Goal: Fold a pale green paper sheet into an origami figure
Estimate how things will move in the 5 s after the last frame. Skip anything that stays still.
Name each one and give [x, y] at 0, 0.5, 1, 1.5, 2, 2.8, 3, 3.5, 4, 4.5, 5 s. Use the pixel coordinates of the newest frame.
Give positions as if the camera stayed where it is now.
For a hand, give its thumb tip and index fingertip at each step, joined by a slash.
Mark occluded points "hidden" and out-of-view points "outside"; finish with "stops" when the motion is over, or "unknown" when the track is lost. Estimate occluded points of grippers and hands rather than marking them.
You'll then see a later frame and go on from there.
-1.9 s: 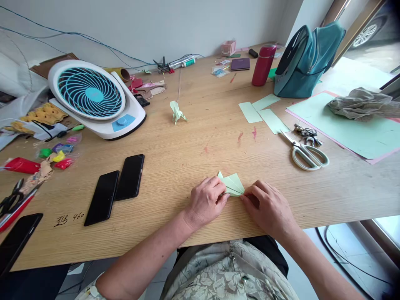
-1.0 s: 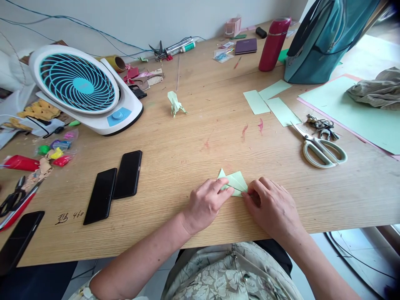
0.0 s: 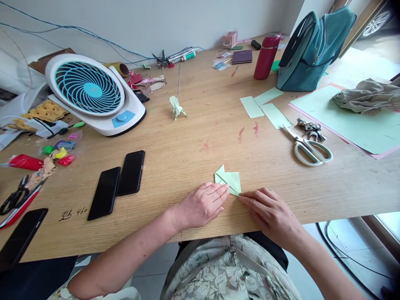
pale green folded origami paper: [228, 182] [228, 180] [230, 178] [228, 182] [229, 186] [229, 184] [229, 187] [228, 187] [227, 191] [234, 194] [232, 203]
left hand: [223, 208]/[231, 193] [223, 214]/[232, 194] [226, 227]/[233, 194] [222, 228]/[230, 195] [225, 237]/[232, 197] [219, 231]/[229, 196] [220, 232]/[230, 197] [226, 234]/[229, 197] [216, 192]/[216, 183] [231, 186]/[222, 178] [232, 197]/[224, 186]
right hand: [251, 207]/[238, 200] [246, 205]/[230, 198] [248, 212]/[233, 202] [231, 216]/[228, 214] [246, 220]/[234, 209] [236, 217]/[225, 207] [235, 219]/[227, 212] [235, 221]/[225, 210] [233, 226]/[222, 212] [249, 218]/[245, 202] [225, 198]/[236, 204]

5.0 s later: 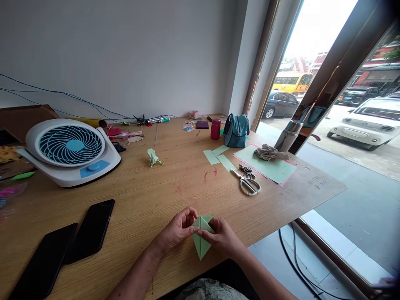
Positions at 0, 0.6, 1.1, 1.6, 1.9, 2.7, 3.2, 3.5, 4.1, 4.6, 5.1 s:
pale green folded origami paper: [202, 235] [204, 231] [204, 229] [203, 230] [204, 229] [206, 228] [203, 235] [206, 223] [209, 221] [208, 224] [208, 225]
left hand: [202, 227]/[196, 221] [200, 220]/[197, 220] [198, 220]/[190, 229] [198, 220]/[190, 230] [198, 220]/[190, 229] [199, 220]/[193, 229] [198, 223]/[191, 232] [201, 223]/[196, 231] [197, 223]/[194, 230] [199, 220]/[199, 223] [200, 221]/[191, 230]
right hand: [196, 232]/[207, 237] [198, 224]/[207, 232] [197, 223]/[207, 232] [196, 226]/[209, 232] [197, 224]/[207, 231] [199, 221]/[207, 229] [202, 224]/[207, 228] [205, 214]/[210, 218] [210, 209]/[211, 216] [208, 213]/[214, 220] [209, 213]/[214, 221]

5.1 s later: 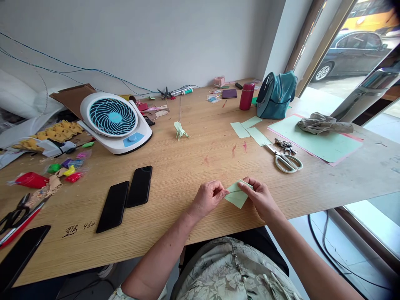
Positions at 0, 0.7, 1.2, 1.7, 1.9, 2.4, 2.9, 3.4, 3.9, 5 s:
pale green folded origami paper: [238, 194] [240, 192] [238, 195] [240, 198] [242, 206] [242, 205] [242, 203] [240, 203] [240, 203] [236, 204]
left hand: [230, 190]/[220, 197] [228, 191]/[221, 198] [233, 196]/[232, 194] [237, 198]/[228, 196] [236, 205]/[234, 204] [232, 215]/[237, 214] [230, 207]/[232, 211] [230, 207]/[232, 210] [229, 206]/[233, 205] [223, 204]/[229, 204]
right hand: [240, 183]/[244, 191] [243, 182]/[247, 190] [236, 186]/[241, 193] [253, 207]/[246, 200] [252, 213]/[244, 209] [250, 217]/[243, 216] [249, 213]/[248, 218] [246, 209]/[246, 211] [245, 207]/[245, 207] [245, 209]/[239, 207]

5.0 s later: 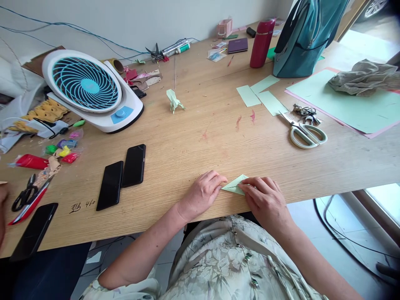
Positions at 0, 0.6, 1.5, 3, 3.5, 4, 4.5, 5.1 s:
pale green folded origami paper: [236, 185] [237, 185] [242, 184] [243, 184] [242, 185] [245, 186] [247, 185] [240, 170]
left hand: [221, 186]/[228, 185] [217, 203]/[227, 189] [229, 226]/[235, 192] [238, 232]/[238, 193] [237, 230]/[235, 190] [233, 184]/[236, 184] [240, 184]/[237, 181] [249, 173]/[240, 170]
right hand: [246, 190]/[239, 188] [247, 189]/[240, 189] [250, 204]/[237, 192] [249, 210]/[239, 194] [251, 216]/[246, 193] [256, 212]/[249, 193] [263, 211]/[259, 191] [241, 177]/[247, 190]

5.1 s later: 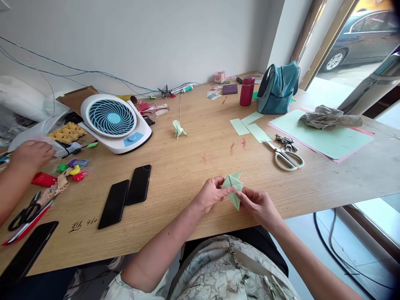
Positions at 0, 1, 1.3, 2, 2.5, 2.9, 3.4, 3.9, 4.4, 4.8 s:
pale green folded origami paper: [233, 188] [224, 178] [220, 178] [222, 179] [226, 184] [226, 182] [227, 188] [227, 190] [228, 193] [230, 190]
left hand: [240, 190]/[233, 188] [231, 180]/[223, 183] [226, 175]/[220, 179] [227, 178]/[221, 183] [232, 185]/[225, 188] [232, 185]/[226, 187] [233, 187]/[226, 191] [234, 189]/[225, 191] [229, 182]/[222, 190] [228, 180]/[225, 189]
right hand: [234, 194]/[240, 207] [224, 194]/[233, 203] [233, 184]/[229, 201] [227, 195]/[239, 206] [226, 198]/[233, 209] [226, 195]/[234, 207] [226, 195]/[232, 207] [226, 196]/[230, 208] [225, 197]/[237, 208] [227, 193]/[233, 208]

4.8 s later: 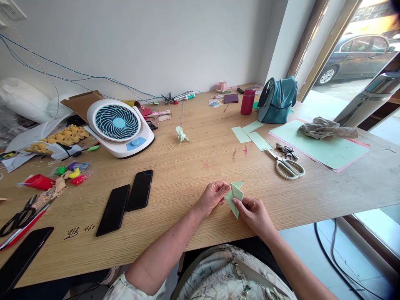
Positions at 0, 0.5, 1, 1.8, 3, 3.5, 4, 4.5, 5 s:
pale green folded origami paper: [234, 197] [227, 188] [230, 187] [234, 205] [230, 211] [234, 214] stops
left hand: [233, 187]/[229, 196] [230, 185]/[223, 191] [235, 192]/[229, 193] [233, 203]/[242, 197] [225, 211]/[225, 210] [231, 218]/[233, 213] [231, 218]/[235, 218] [229, 225]/[238, 214] [231, 228]/[241, 216]
right hand: [231, 201]/[237, 215] [227, 206]/[234, 216] [229, 202]/[239, 214] [241, 202]/[238, 202] [240, 208]/[237, 210] [240, 208]/[236, 212] [248, 219]/[241, 221] [249, 229]/[239, 223] [251, 228]/[242, 223]

